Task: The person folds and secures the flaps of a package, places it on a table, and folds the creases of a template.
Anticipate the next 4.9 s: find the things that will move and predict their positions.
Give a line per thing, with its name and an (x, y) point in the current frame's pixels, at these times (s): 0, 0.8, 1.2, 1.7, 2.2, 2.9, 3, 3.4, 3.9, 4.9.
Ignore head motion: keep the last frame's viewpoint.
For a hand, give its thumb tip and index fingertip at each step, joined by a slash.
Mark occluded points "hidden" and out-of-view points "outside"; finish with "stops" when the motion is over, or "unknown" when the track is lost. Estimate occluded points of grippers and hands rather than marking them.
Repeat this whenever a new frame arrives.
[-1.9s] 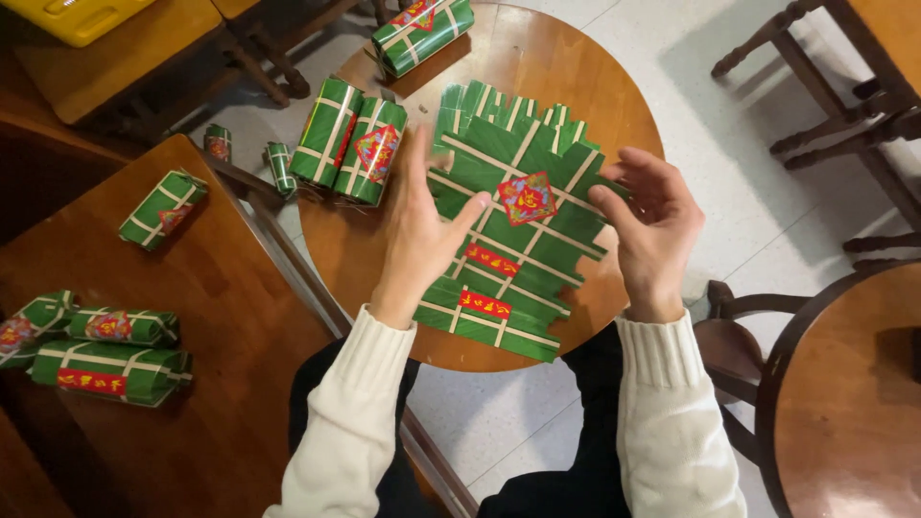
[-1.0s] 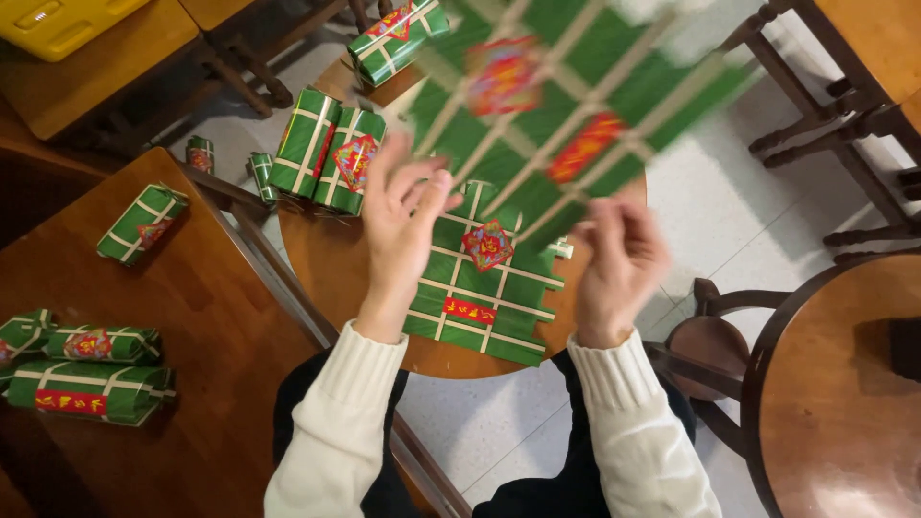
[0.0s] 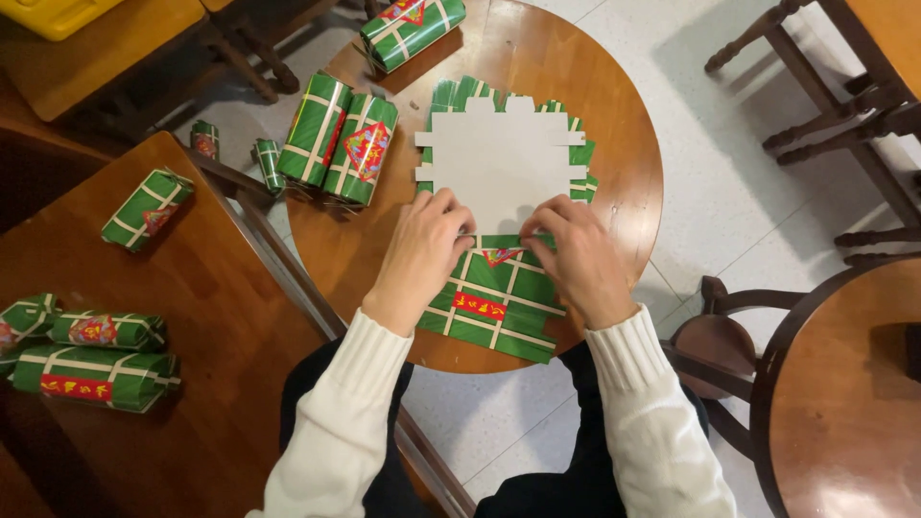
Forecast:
green and white cardboard box template: (499, 173) (496, 170) (496, 174) (475, 178) (474, 181) (456, 182) (457, 182) (490, 167) (506, 166) (529, 135)
left hand: (472, 240)/(469, 236) (460, 245)/(453, 242) (423, 251)/(426, 249) (460, 243)/(453, 251) (463, 237)/(468, 233) (469, 241)/(484, 223) (468, 242)/(484, 222) (488, 230)/(483, 217) (473, 244)/(490, 238) (471, 190)/(490, 187)
right hand: (526, 244)/(529, 236) (549, 239)/(558, 232) (574, 251)/(573, 244) (575, 237)/(557, 234) (562, 240)/(555, 235) (532, 239)/(545, 173) (527, 252)/(538, 179) (545, 236)/(531, 204) (541, 248)/(533, 239) (653, 189)/(683, 160)

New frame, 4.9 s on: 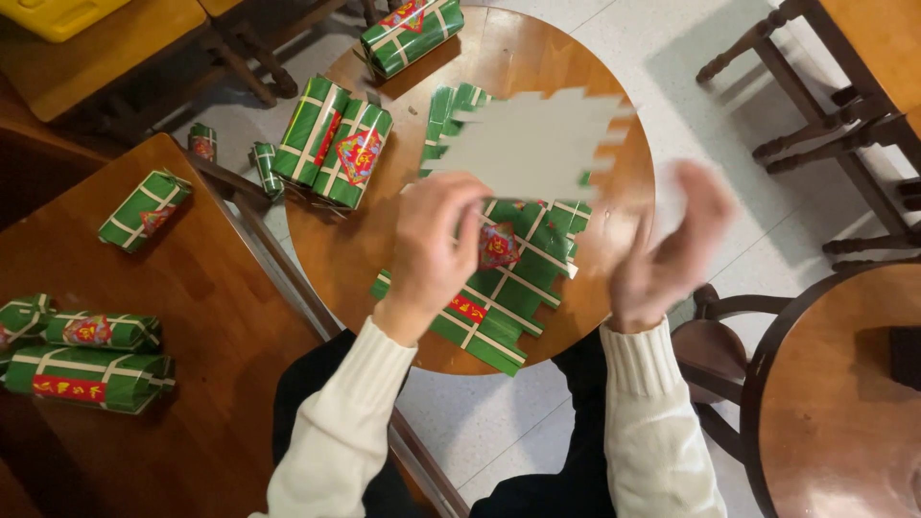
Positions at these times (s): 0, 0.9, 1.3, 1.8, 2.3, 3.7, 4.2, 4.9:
green and white cardboard box template: (530, 147) (488, 185) (490, 183) (492, 177) (492, 184) (523, 172) (496, 177) (466, 195)
left hand: (472, 200)/(491, 196) (483, 279)/(470, 253) (479, 263)/(474, 261) (498, 256)/(494, 243) (479, 265)/(481, 239) (487, 234)/(508, 208) (511, 235)/(508, 247) (495, 264)/(500, 250)
right hand: (651, 201)/(680, 173) (531, 266)/(514, 253) (526, 262)/(516, 243) (512, 257)/(518, 233) (515, 262)/(523, 242) (606, 195)/(599, 190) (521, 274)/(535, 234) (533, 261)/(526, 247)

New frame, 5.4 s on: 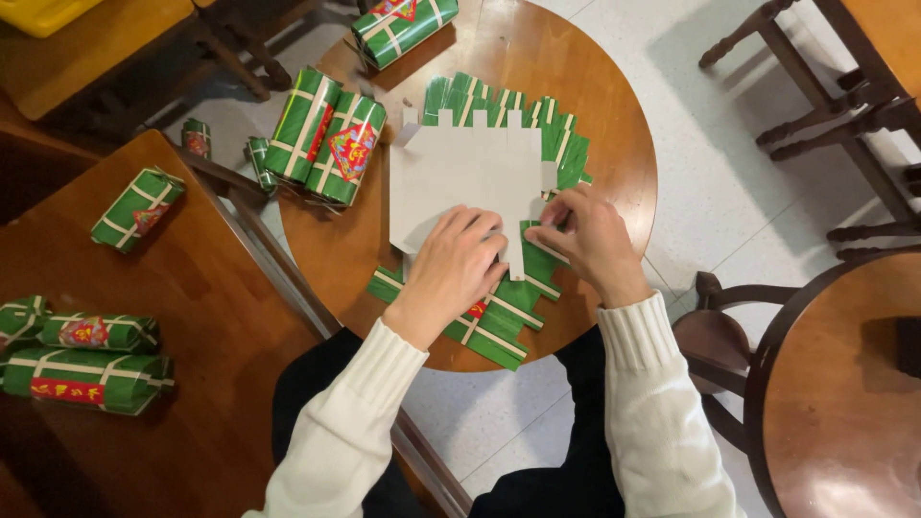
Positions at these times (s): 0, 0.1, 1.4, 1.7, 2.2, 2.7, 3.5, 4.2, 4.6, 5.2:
green and white cardboard box template: (466, 189) (467, 187) (465, 186) (464, 185) (465, 183) (482, 179) stops
left hand: (502, 266)/(497, 250) (502, 266)/(496, 251) (507, 230)/(497, 230) (501, 236)/(493, 233) (493, 235)/(501, 224) (491, 253)/(482, 218) (501, 273)/(490, 241) (486, 257)/(480, 245) (487, 220)/(486, 216) (492, 226)/(486, 231)
right hand: (532, 236)/(546, 225) (532, 236)/(547, 228) (524, 233)/(530, 225) (527, 237)/(533, 221) (528, 239)/(518, 220) (530, 230)/(529, 223) (518, 253)/(517, 236) (511, 221)/(515, 211) (509, 229)/(513, 215) (506, 225)/(509, 200)

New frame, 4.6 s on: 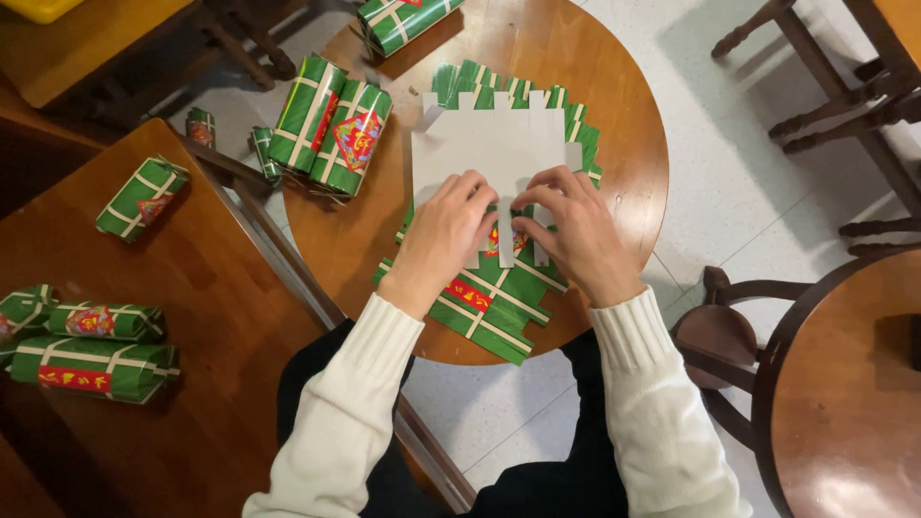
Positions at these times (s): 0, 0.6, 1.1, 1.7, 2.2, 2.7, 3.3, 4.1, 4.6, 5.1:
green and white cardboard box template: (489, 170) (492, 167) (491, 168) (519, 159) stops
left hand: (493, 213)/(493, 209) (498, 220)/(492, 225) (498, 210)/(492, 203) (504, 257)/(487, 222) (497, 235)/(482, 234) (493, 229)/(482, 228) (493, 234)/(481, 233) (491, 240)/(479, 233) (487, 225)/(480, 228) (482, 205)/(480, 190)
right hand: (516, 223)/(520, 208) (512, 219)/(515, 193) (511, 225)/(507, 207) (550, 214)/(548, 208) (550, 221)/(539, 202) (520, 235)/(517, 217) (515, 203)/(524, 194) (513, 214)/(525, 206) (502, 230)/(497, 218) (500, 220)/(499, 212)

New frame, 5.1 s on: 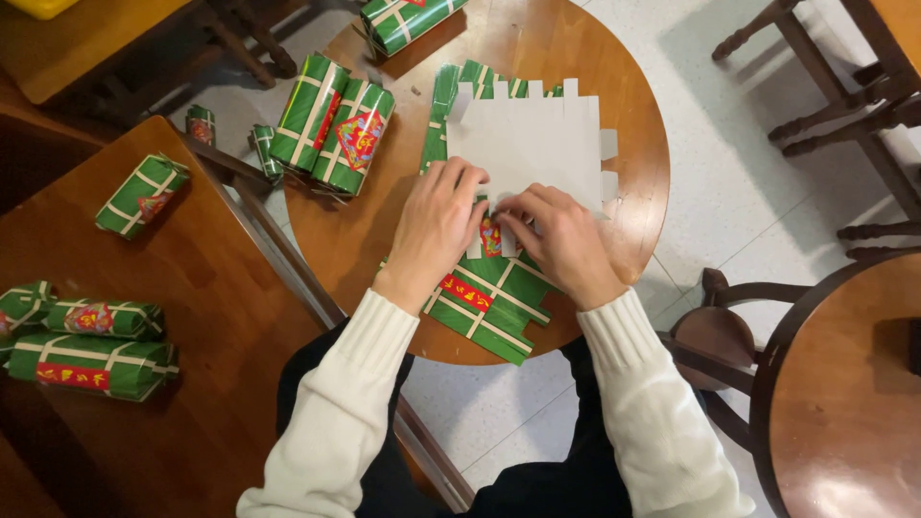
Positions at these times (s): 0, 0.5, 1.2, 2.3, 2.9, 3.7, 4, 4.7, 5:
green and white cardboard box template: (524, 160) (525, 159) (526, 158) (530, 191) (539, 161) (490, 167) (478, 172) stops
left hand: (483, 203)/(482, 188) (483, 210)/(478, 212) (478, 235)/(485, 211) (408, 133)/(415, 140) (326, 116)/(385, 72) (482, 221)/(500, 205) (470, 237)/(481, 217) (478, 239)/(485, 224) (504, 233)/(504, 228)
right hand: (501, 218)/(501, 210) (497, 211)/(503, 200) (494, 210)/(500, 197) (643, 166)/(622, 142) (601, 177)/(594, 175) (557, 194)/(577, 172) (538, 239)/(541, 215) (527, 239)/(526, 231) (527, 237)/(523, 232)

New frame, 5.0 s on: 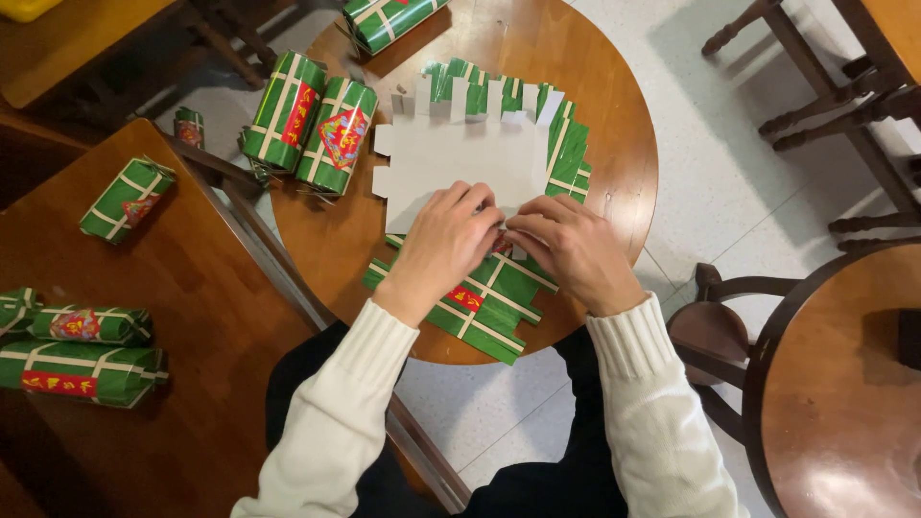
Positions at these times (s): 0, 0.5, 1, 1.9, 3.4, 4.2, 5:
green and white cardboard box template: (468, 173) (469, 171) (468, 170) (468, 167) (493, 163) (495, 160) (523, 124)
left hand: (494, 231)/(494, 226) (504, 207)/(488, 195) (499, 215)/(494, 193) (502, 204)/(498, 190) (506, 244)/(504, 209) (494, 220)/(491, 221) (513, 211)/(525, 204)
right hand: (517, 235)/(513, 230) (516, 237)/(516, 227) (516, 237)/(515, 226) (518, 206)/(520, 196) (544, 206)/(558, 197) (543, 224)/(546, 175) (529, 214)/(527, 207)

